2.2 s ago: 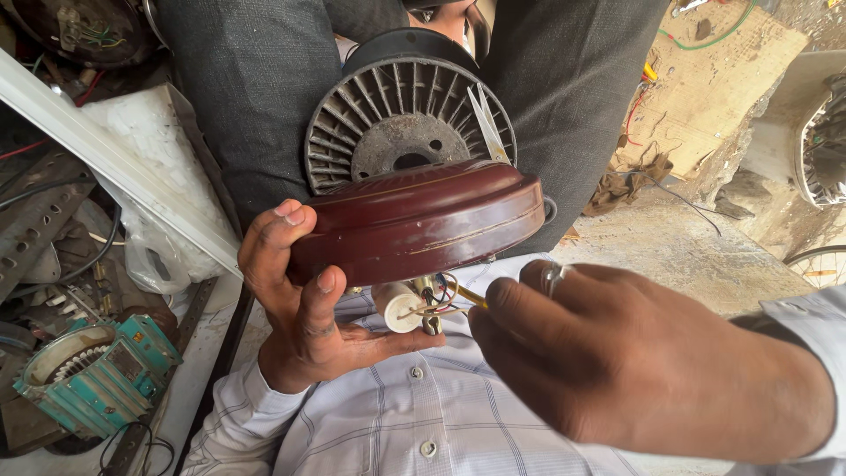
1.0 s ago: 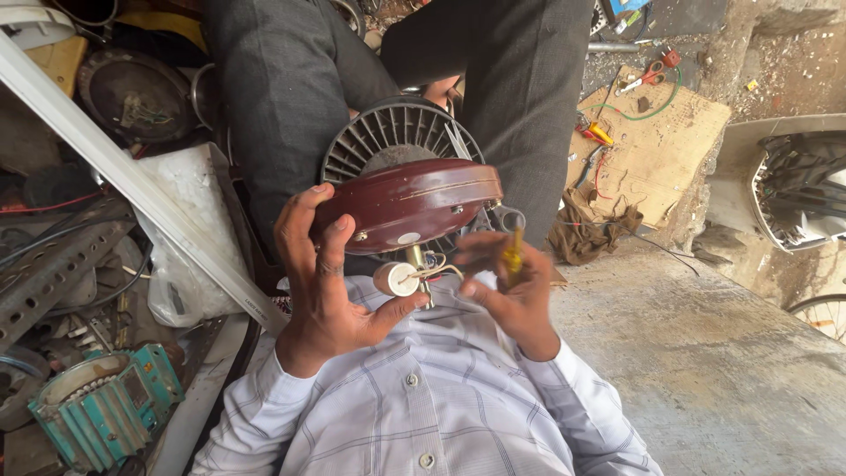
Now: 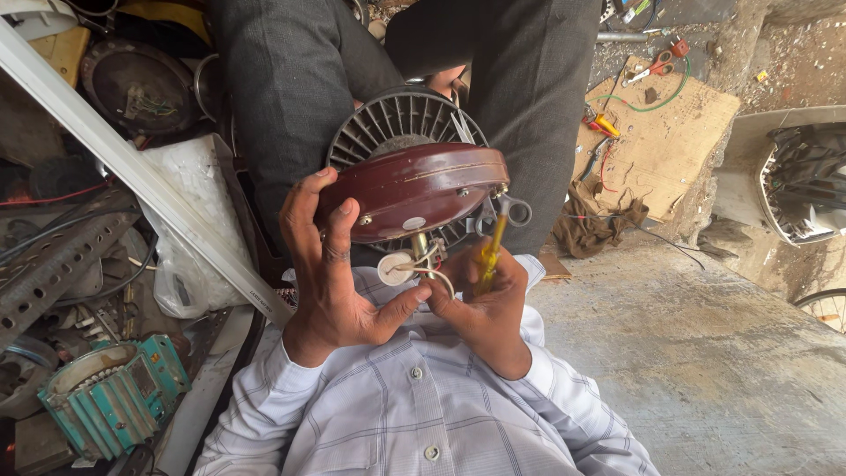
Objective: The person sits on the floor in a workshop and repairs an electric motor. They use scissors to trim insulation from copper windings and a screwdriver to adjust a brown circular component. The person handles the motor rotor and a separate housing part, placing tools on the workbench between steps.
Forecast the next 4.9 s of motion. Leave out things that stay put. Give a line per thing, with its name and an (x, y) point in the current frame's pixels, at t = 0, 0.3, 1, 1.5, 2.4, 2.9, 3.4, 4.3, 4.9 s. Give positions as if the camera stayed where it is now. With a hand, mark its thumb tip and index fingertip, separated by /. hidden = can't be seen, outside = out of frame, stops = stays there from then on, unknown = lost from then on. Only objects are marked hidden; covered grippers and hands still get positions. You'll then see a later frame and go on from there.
maroon fan motor housing: (411, 196) (405, 191) (414, 198) (421, 203) (410, 209) (403, 216) (396, 211) (390, 204) (387, 203)
yellow screwdriver: (492, 254) (509, 333) (504, 255) (481, 347) (485, 260) (473, 264) (458, 267) (444, 267) (442, 266)
left hand: (426, 296)/(351, 201) (428, 307)/(384, 235) (433, 295)/(426, 264) (429, 282)/(427, 270) (432, 278)/(431, 275) (420, 288)/(425, 274) (419, 283)/(417, 263) (402, 280)/(413, 261) (401, 283)/(410, 252)
right hand: (429, 281)/(466, 278) (439, 301)/(484, 312) (445, 276)/(485, 282) (443, 267)/(484, 305) (432, 296)/(468, 292) (424, 303)/(461, 294) (416, 304)/(450, 296) (407, 308)/(436, 299) (408, 306)/(434, 299)

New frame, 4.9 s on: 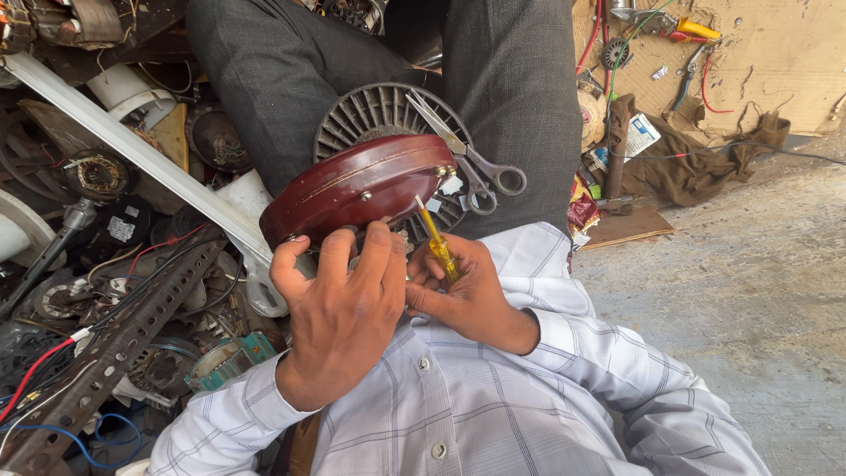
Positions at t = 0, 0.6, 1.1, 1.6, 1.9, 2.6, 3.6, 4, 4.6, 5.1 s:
maroon fan motor housing: (360, 192) (363, 197) (376, 194) (386, 203) (379, 219) (377, 226) (377, 226) (377, 217) (382, 204) (382, 202)
yellow screwdriver: (438, 243) (436, 242) (442, 243) (501, 243) (480, 239) (471, 239) (470, 245) (466, 234) (481, 236) (479, 235)
left hand: (383, 267)/(388, 235) (387, 258)/(389, 238) (389, 253)/(385, 252) (405, 256)/(398, 260) (402, 268)/(394, 268) (398, 256)/(389, 232) (395, 265)/(377, 262) (394, 264)/(388, 260) (399, 249)/(403, 217) (399, 251)/(400, 230)
right hand: (405, 287)/(435, 277) (405, 291)/(438, 278) (410, 293)/(444, 280) (513, 256)/(520, 237) (499, 248)/(498, 226) (495, 253)/(479, 234) (488, 255)/(496, 230) (487, 247)/(495, 224) stops

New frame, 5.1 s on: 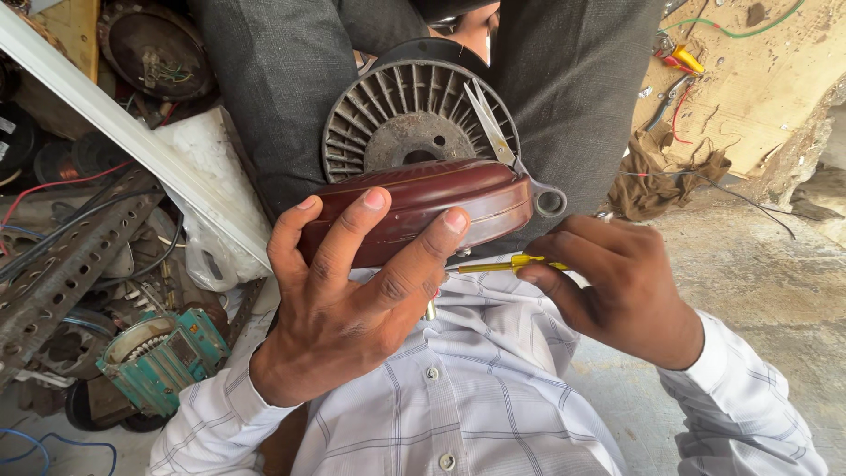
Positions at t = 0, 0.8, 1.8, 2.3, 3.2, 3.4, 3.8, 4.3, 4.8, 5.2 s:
maroon fan motor housing: (416, 212) (416, 213) (414, 212) (402, 225) (368, 251) (365, 256) (369, 247) (388, 231) (384, 149) (370, 190)
yellow screwdriver: (516, 263) (520, 265) (520, 267) (510, 282) (506, 274) (503, 270) (496, 285) (466, 285) (439, 232) (551, 141)
left hand: (428, 270)/(435, 249) (430, 271)/(439, 244) (429, 272)/(422, 266) (422, 279)/(409, 276) (421, 262)/(411, 241) (422, 259)/(402, 241) (407, 276)/(398, 260) (421, 271)/(405, 270) (373, 167)/(381, 146) (338, 123)/(340, 83)
right hand: (523, 275)/(539, 261) (524, 285)/(547, 256) (516, 289)/(545, 257) (509, 298)/(532, 277) (534, 307)/(519, 264) (512, 290)/(520, 257) (502, 323)/(514, 276) (489, 286)/(528, 284) (396, 229)/(418, 210) (495, 161)/(519, 155)

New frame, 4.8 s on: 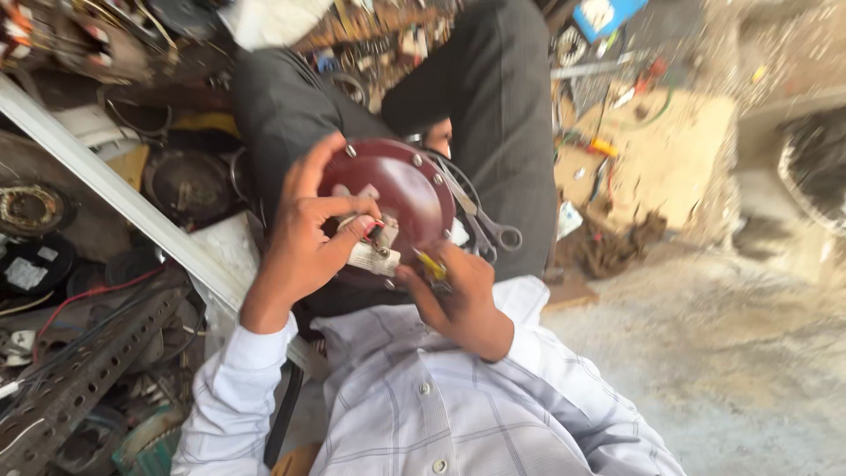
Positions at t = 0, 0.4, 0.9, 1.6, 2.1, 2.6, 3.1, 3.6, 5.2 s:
maroon fan motor housing: (386, 205) (378, 234) (400, 218) (480, 181) outside outside outside hidden hidden
yellow screwdriver: (431, 266) (497, 189) outside hidden hidden hidden hidden hidden hidden
copper-wound motor rotor: hidden hidden outside outside outside outside outside (386, 171) (407, 215)
left hand: (377, 224)/(382, 209) (349, 201)/(349, 175) (349, 193)/(348, 182) (461, 58)/(456, 15) (259, 166)/(285, 142) outside outside (348, 183)/(351, 159) (721, 456)/(734, 370)
right hand: (398, 269)/(413, 250) (463, 208)/(479, 205) outside (586, 132)/(548, 98) outside outside outside outside unknown

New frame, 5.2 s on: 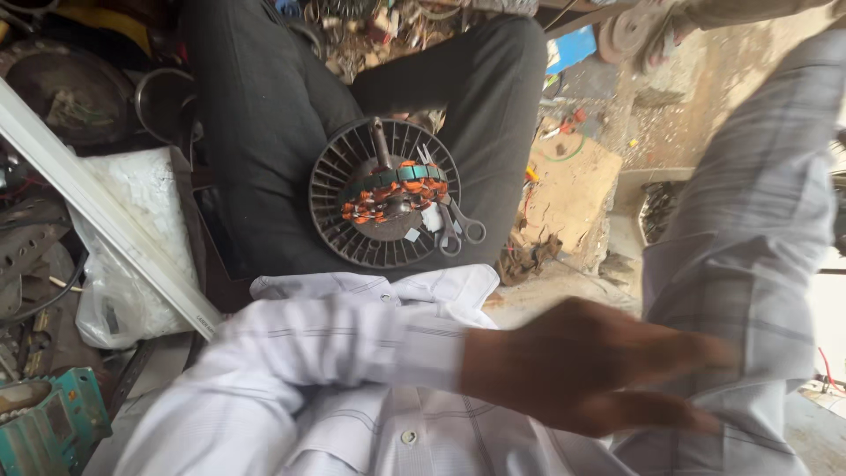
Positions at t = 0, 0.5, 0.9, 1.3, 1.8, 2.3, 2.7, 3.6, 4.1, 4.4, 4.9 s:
small white insulation piece: hidden hidden (425, 198) (412, 223) (392, 261) (400, 250) (409, 268) (402, 265) (419, 273) (426, 281) (435, 264)
left hand: (664, 426)/(682, 358) (581, 433)/(614, 350) (275, 260)/(285, 200) (333, 307)/(319, 277) (388, 265)/(375, 262) (396, 249)/(391, 252) (408, 267)/(402, 267) (401, 257)/(397, 261) (420, 268)/(411, 268) (427, 279)/(418, 278) (409, 270)/(399, 254)

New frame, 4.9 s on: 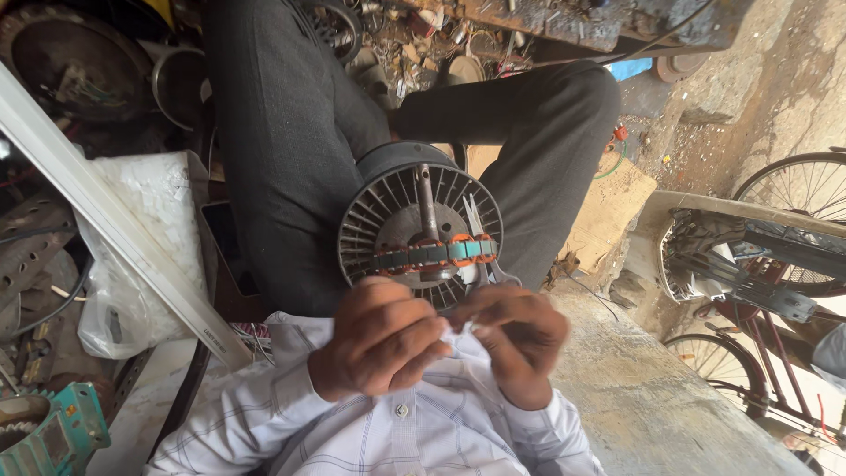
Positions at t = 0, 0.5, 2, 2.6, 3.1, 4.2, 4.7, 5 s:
small white insulation piece: (473, 328) (467, 282) hidden hidden hidden hidden hidden hidden
small white insulation piece: hidden hidden hidden (466, 267) (468, 260) (427, 317) (436, 328) (418, 308)
left hand: (448, 334)/(440, 318) (430, 299)/(440, 289) (447, 302)/(439, 261) (415, 258)/(405, 235) (405, 251)/(402, 206) (419, 309)/(409, 304) (425, 303)/(423, 300) (406, 284)/(409, 272)
right hand: (469, 325)/(479, 322) (474, 283)/(471, 274) (550, 245)/(564, 236) (587, 67)/(593, 59) (463, 271)/(467, 251) (419, 302)/(410, 302) (469, 287)/(469, 274) (468, 274)/(493, 237)

